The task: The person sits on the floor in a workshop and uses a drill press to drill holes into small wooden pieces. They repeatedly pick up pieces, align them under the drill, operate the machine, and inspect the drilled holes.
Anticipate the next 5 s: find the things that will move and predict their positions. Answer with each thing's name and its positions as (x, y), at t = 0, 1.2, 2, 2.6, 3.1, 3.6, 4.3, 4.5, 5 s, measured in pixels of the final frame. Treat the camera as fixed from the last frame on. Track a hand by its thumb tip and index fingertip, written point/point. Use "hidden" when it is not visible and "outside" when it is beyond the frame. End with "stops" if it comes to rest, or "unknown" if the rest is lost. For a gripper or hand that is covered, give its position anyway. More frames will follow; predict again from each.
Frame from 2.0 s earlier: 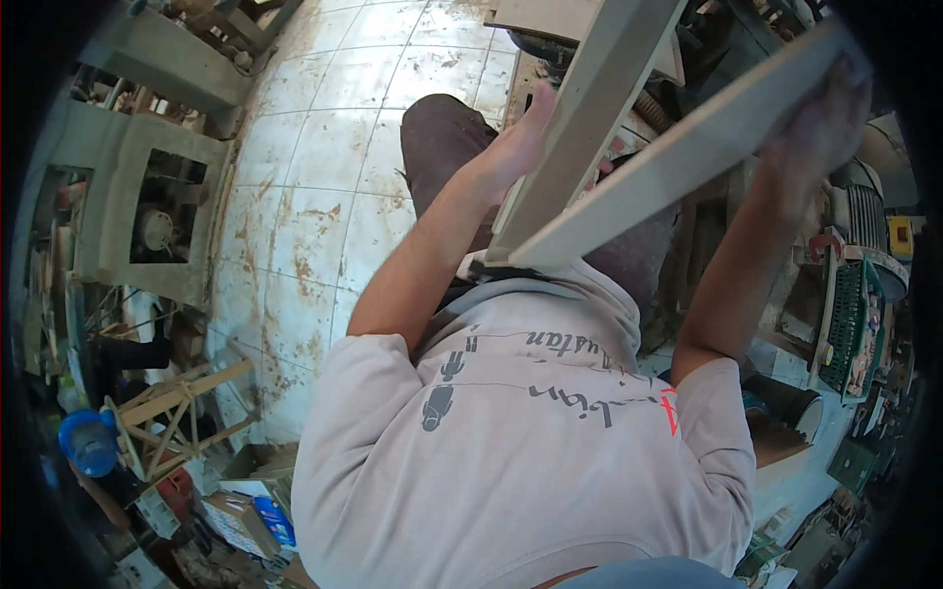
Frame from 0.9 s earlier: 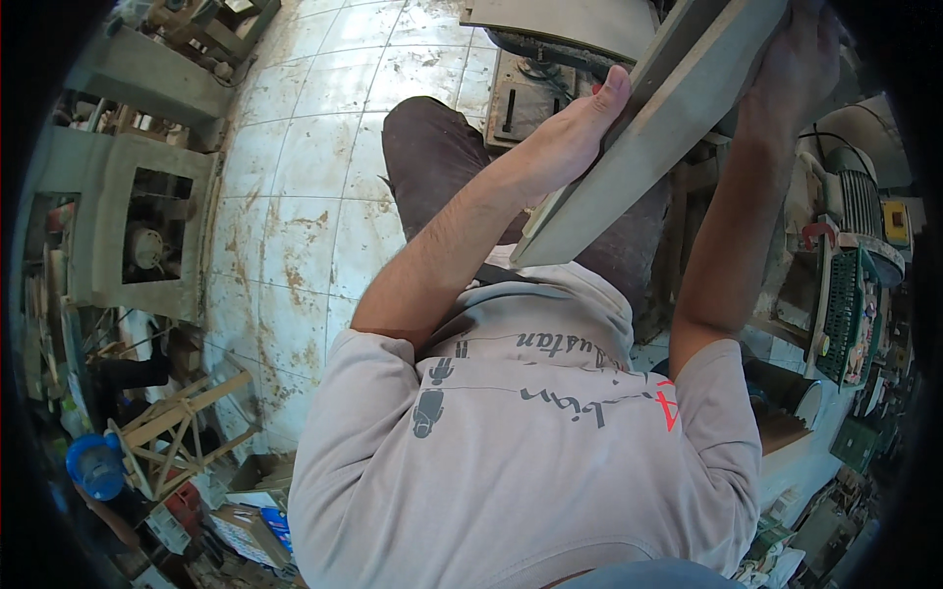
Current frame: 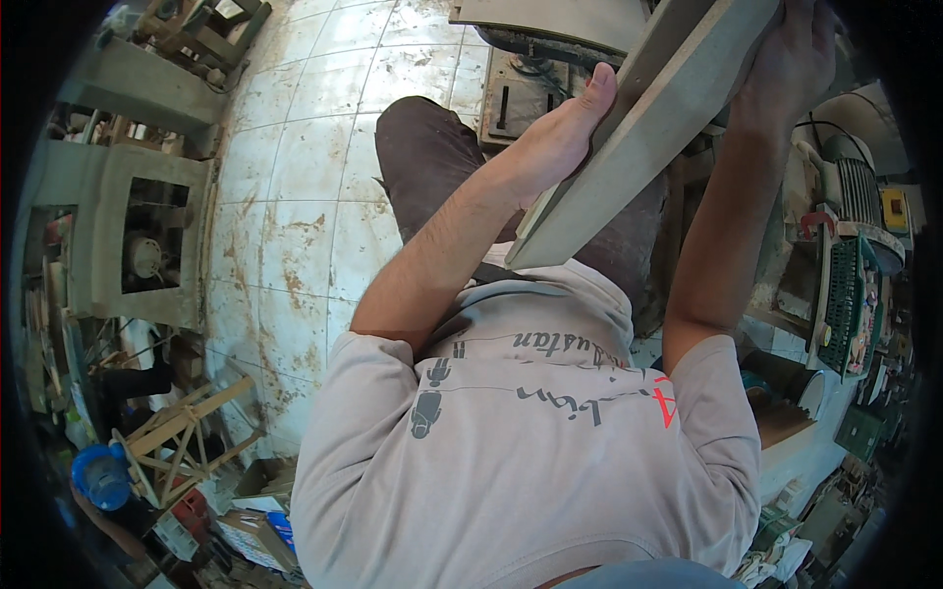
flat tapered wooden board: (654, 130) (657, 137) (558, 36) (474, 6) (473, 142) (532, 173) (539, 217) (553, 210) (557, 218)
wooden template with edge strip: (645, 71) (670, 70) (531, 79) (444, 24) (479, 111) (534, 165) (542, 209) (555, 198) (559, 207)
left hand: (601, 64)/(641, 96) (636, 101)/(669, 135) (531, 85)/(600, 74) (500, 111)/(550, 60) (456, 152)/(457, 113) (438, 148)/(401, 101) (532, 229)/(536, 206) (521, 220)/(526, 194) (531, 222)/(535, 205)

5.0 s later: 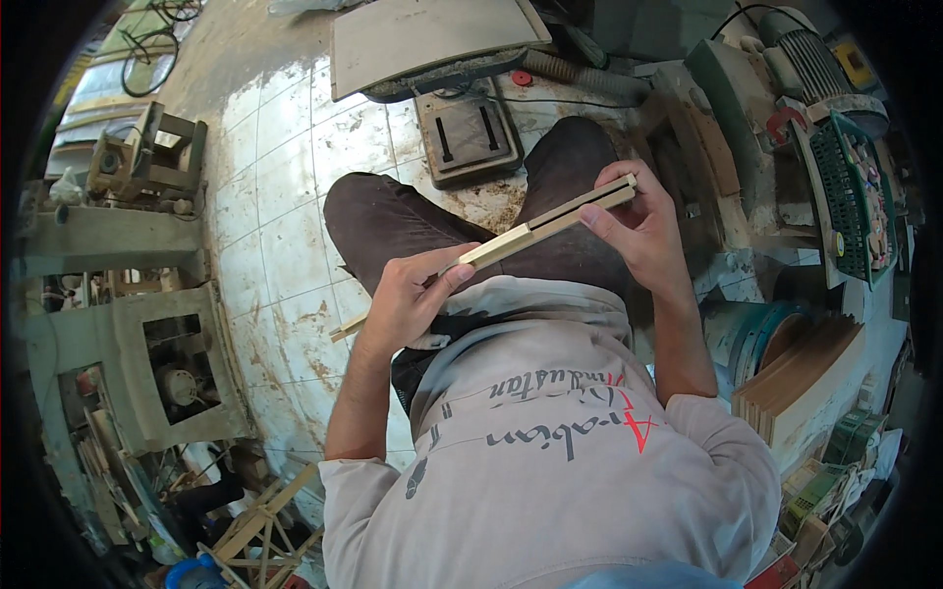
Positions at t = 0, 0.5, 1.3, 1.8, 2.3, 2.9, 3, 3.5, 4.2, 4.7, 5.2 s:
flat tapered wooden board: (491, 256) (488, 259) (514, 261) (483, 268) (495, 259) (476, 237) (463, 232) (464, 218) (446, 217) (450, 200) (451, 196)
wooden template with edge strip: (488, 244) (485, 247) (498, 247) (420, 281) (490, 252) (469, 217) (458, 203) (442, 240) (446, 257) (430, 229) (430, 230)
left hand: (470, 267)/(472, 246) (467, 265)/(469, 250) (460, 285)/(453, 267) (534, 261)/(520, 246) (466, 277)/(458, 263) (406, 234)/(367, 202) (368, 220)/(312, 187) (336, 198)/(335, 158) (396, 222)/(359, 162) (438, 238)/(440, 208) (438, 240)/(442, 209)
right hand: (584, 212)/(600, 185) (575, 205)/(592, 184) (605, 222)/(600, 189) (554, 264)/(540, 230) (580, 250)/(576, 231) (546, 229)/(549, 215) (553, 221)/(553, 210) (551, 216)/(538, 235) (503, 288)/(485, 191) (504, 269)/(501, 181) (502, 265)/(502, 182)

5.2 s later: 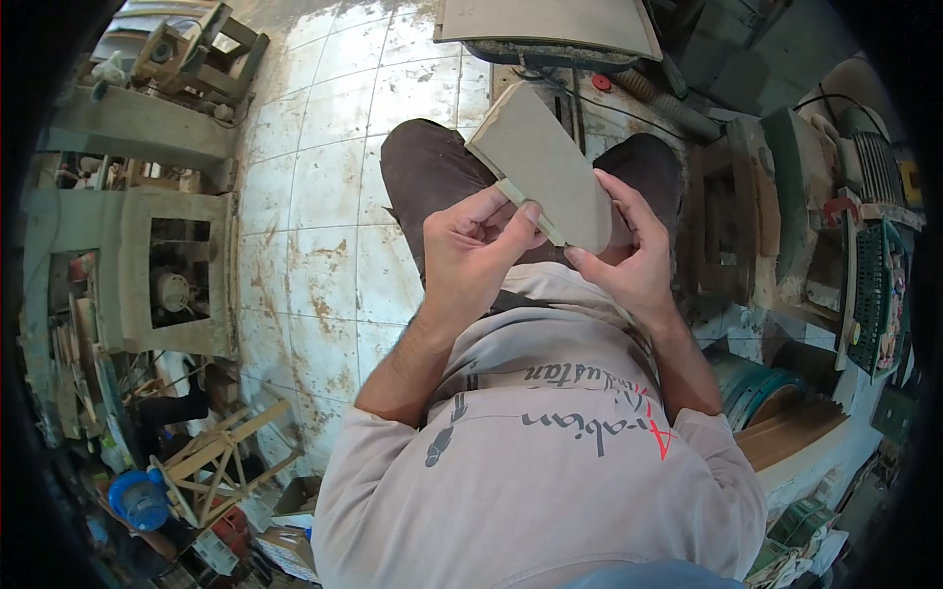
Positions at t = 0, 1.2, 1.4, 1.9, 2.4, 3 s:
flat tapered wooden board: (548, 169) (552, 172) (553, 169) (558, 175) (569, 174) (598, 207)
wooden template with edge strip: (516, 196) (522, 199) (523, 198) (525, 198) (530, 202) (556, 188)
left hand: (530, 208)/(538, 179) (547, 230)/(557, 227) (547, 230)/(557, 225) (534, 210)/(538, 182) (543, 217)/(557, 205) (567, 249)/(548, 142)
right hand: (571, 253)/(596, 174) (575, 246)/(607, 172) (575, 246)/(606, 173) (573, 252)/(603, 176) (569, 235)/(603, 162) (596, 278)/(614, 180)

